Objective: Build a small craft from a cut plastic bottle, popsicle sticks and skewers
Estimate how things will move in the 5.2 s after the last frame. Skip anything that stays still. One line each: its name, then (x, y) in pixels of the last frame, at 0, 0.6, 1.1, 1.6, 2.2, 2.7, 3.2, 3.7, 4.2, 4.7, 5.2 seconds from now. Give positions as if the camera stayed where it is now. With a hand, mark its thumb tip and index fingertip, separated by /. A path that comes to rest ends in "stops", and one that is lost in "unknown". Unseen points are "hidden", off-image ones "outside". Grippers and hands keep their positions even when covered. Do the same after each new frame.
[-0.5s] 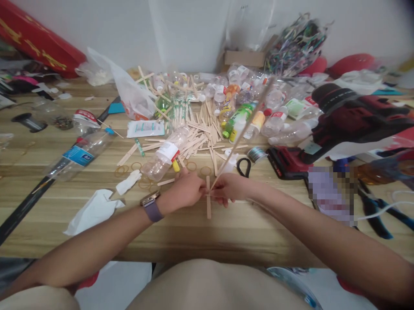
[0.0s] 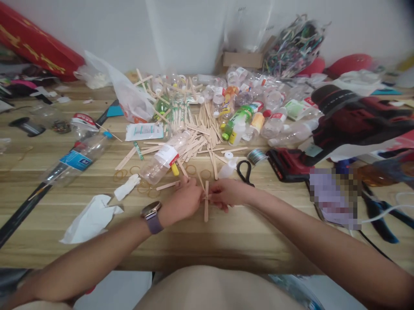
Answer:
popsicle stick cross on a skewer: (206, 198) (207, 197) (205, 199) (204, 197) (204, 200) (202, 193) (201, 169) (192, 224) (203, 234) (204, 229) (202, 229)
black scissors: (245, 173) (245, 173) (245, 173) (245, 173) (245, 173) (245, 173) (245, 173) (245, 173) (245, 173) (256, 192) (258, 198)
left hand: (199, 194)/(199, 201) (199, 195)/(201, 202) (200, 195)/(200, 201) (198, 195)/(199, 201) (198, 197)/(200, 201) (196, 191)/(197, 198) (171, 203)/(177, 205) (191, 229)/(186, 244) (201, 235)/(196, 257) (208, 225)/(201, 245) (204, 224)/(198, 245)
right hand: (211, 200)/(218, 204) (211, 200)/(215, 205) (209, 199)/(215, 206) (207, 201)/(216, 206) (208, 201)/(215, 207) (205, 195)/(212, 205) (206, 169)/(209, 175) (205, 235)/(198, 230) (211, 229)/(207, 238) (267, 200)/(250, 183) (264, 200)/(240, 182)

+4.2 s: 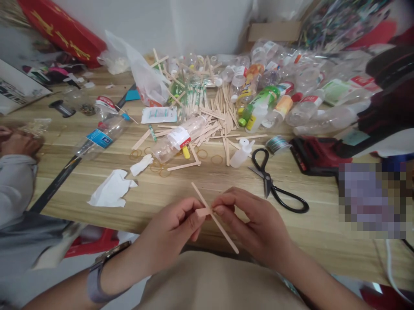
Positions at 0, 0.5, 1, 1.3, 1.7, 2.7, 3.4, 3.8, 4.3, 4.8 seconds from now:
popsicle stick cross on a skewer: (210, 211) (211, 208) (209, 207) (207, 204) (207, 204) (167, 182) (201, 195) (215, 204) (221, 209) (224, 212)
black scissors: (272, 184) (271, 180) (272, 187) (287, 198) (296, 209) (219, 179) (236, 191) (250, 218) (240, 221) (241, 223)
left hand: (207, 211)/(200, 230) (215, 203)/(207, 222) (211, 202)/(204, 221) (207, 199)/(202, 218) (209, 200)/(202, 219) (185, 187)/(178, 195) (200, 202)/(199, 221) (211, 206)/(210, 234) (211, 216)/(208, 237) (209, 221)/(211, 240)
right hand: (217, 206)/(213, 215) (284, 191)/(266, 171) (279, 190)/(254, 170) (287, 198)/(264, 177) (289, 210)/(281, 182) (242, 198)/(240, 180) (223, 192)/(224, 172) (239, 218)/(231, 206) (237, 234)/(222, 213) (234, 230)/(224, 219)

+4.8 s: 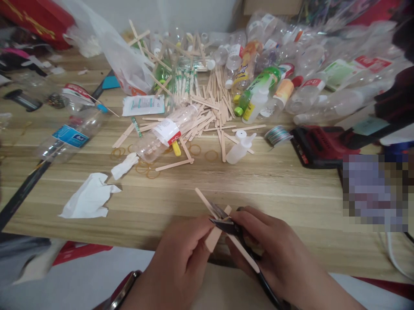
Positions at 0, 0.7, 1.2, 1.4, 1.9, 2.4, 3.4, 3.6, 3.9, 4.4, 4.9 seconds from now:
popsicle stick cross on a skewer: (221, 220) (218, 220) (218, 219) (219, 220) (220, 222) (216, 220) (213, 213) (217, 216) stops
black scissors: (243, 241) (238, 242) (239, 242) (239, 243) (241, 246) (241, 245) (251, 236) (248, 237) (248, 240) (243, 241) (241, 241)
left hand: (204, 233)/(207, 258) (209, 225)/(212, 250) (211, 224)/(212, 249) (211, 226)/(216, 248) (212, 227)/(216, 251) (210, 226)/(212, 248) (207, 215)/(201, 251) (210, 219)/(205, 251) (212, 224)/(207, 254) (212, 222)/(205, 251) (208, 223)/(205, 249)
right hand: (234, 240)/(221, 229) (232, 237)/(220, 231) (231, 238)/(220, 231) (228, 235)/(221, 235) (231, 237)/(221, 234) (235, 239)/(229, 243) (243, 234)/(227, 225) (241, 235)/(224, 227) (240, 234)/(227, 229) (236, 230)/(229, 236) (235, 230)/(230, 236)

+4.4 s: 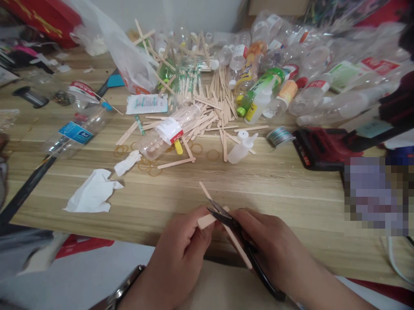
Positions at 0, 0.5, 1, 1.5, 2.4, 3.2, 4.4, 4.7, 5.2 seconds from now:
popsicle stick cross on a skewer: (219, 214) (218, 215) (218, 217) (218, 217) (214, 214) (218, 218) (214, 214) (216, 217) (217, 228)
black scissors: (242, 239) (241, 240) (242, 240) (241, 240) (268, 225) (247, 243) (262, 188) stops
left hand: (212, 219)/(204, 247) (208, 220)/(205, 245) (214, 220)/(229, 229) (214, 222)/(230, 225) (209, 214)/(205, 245) (207, 233)/(212, 244) (210, 213)/(210, 237) (215, 217)/(216, 240) (214, 224)/(223, 240)
right hand: (236, 228)/(228, 234) (235, 228)/(229, 234) (233, 235)/(230, 223) (235, 229)/(231, 225) (251, 221)/(253, 204) (248, 235)/(235, 227) (266, 190)/(264, 181) (238, 225)/(229, 214) (221, 231)/(217, 236)

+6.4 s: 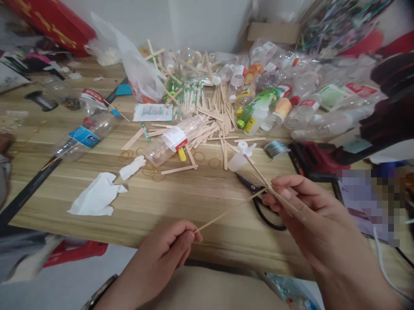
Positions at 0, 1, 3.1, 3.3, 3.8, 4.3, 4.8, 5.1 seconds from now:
popsicle stick cross on a skewer: (268, 188) (219, 129) (223, 128) (225, 136) (224, 133) (217, 113) (208, 83) (183, 23)
small white glue bottle: (239, 160) (241, 158) (248, 154) stops
white bottle cap with a hole: (242, 146) (242, 146) (242, 146) (242, 146) (242, 146) (257, 142) (284, 135) (237, 194)
left hand: (193, 227)/(198, 244) (201, 167)/(205, 174) (217, 158)/(221, 159) (205, 168)/(205, 172) (207, 162)/(208, 167) (211, 152)/(210, 159) (209, 145)/(208, 151) (210, 114)/(206, 122)
right hand: (277, 188)/(272, 184) (238, 156)/(239, 154) (263, 168)/(261, 165) (269, 162)/(266, 162) (271, 170)/(267, 174) unknown

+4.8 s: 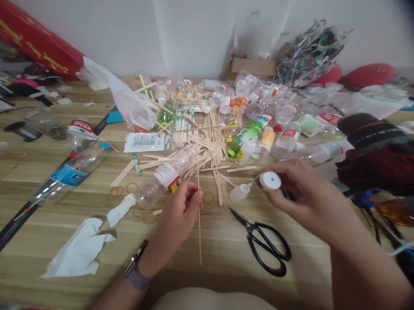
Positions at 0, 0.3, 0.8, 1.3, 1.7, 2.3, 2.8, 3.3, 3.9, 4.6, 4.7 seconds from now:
popsicle stick cross on a skewer: (197, 130) (171, 98) (168, 114) (206, 165) (183, 171) (176, 176) (174, 181) (173, 181) (184, 170) (204, 159) (209, 159)
white bottle cap with a hole: (270, 181) (232, 240) (227, 258) (231, 235) (221, 224) (218, 226) (182, 189) (178, 189) (189, 179) (207, 168) (210, 168)
left hand: (200, 191)/(200, 195) (200, 171)/(196, 176) (201, 178)/(197, 183) (222, 219)/(223, 220) (234, 233)/(228, 213) (224, 230)/(223, 228) (177, 188)/(193, 191) (170, 188)/(189, 193) (202, 179)/(198, 181) (220, 195)/(220, 190) (222, 195)/(222, 187)
right hand: (261, 187)/(255, 177) (233, 248)/(219, 234) (227, 268)/(217, 261) (227, 244)/(221, 223) (229, 235)/(219, 211) (228, 236)/(220, 217) (228, 243)/(220, 246) (228, 245)/(220, 250) (224, 235)/(224, 251) (219, 215)/(217, 224) (219, 213)/(215, 222)

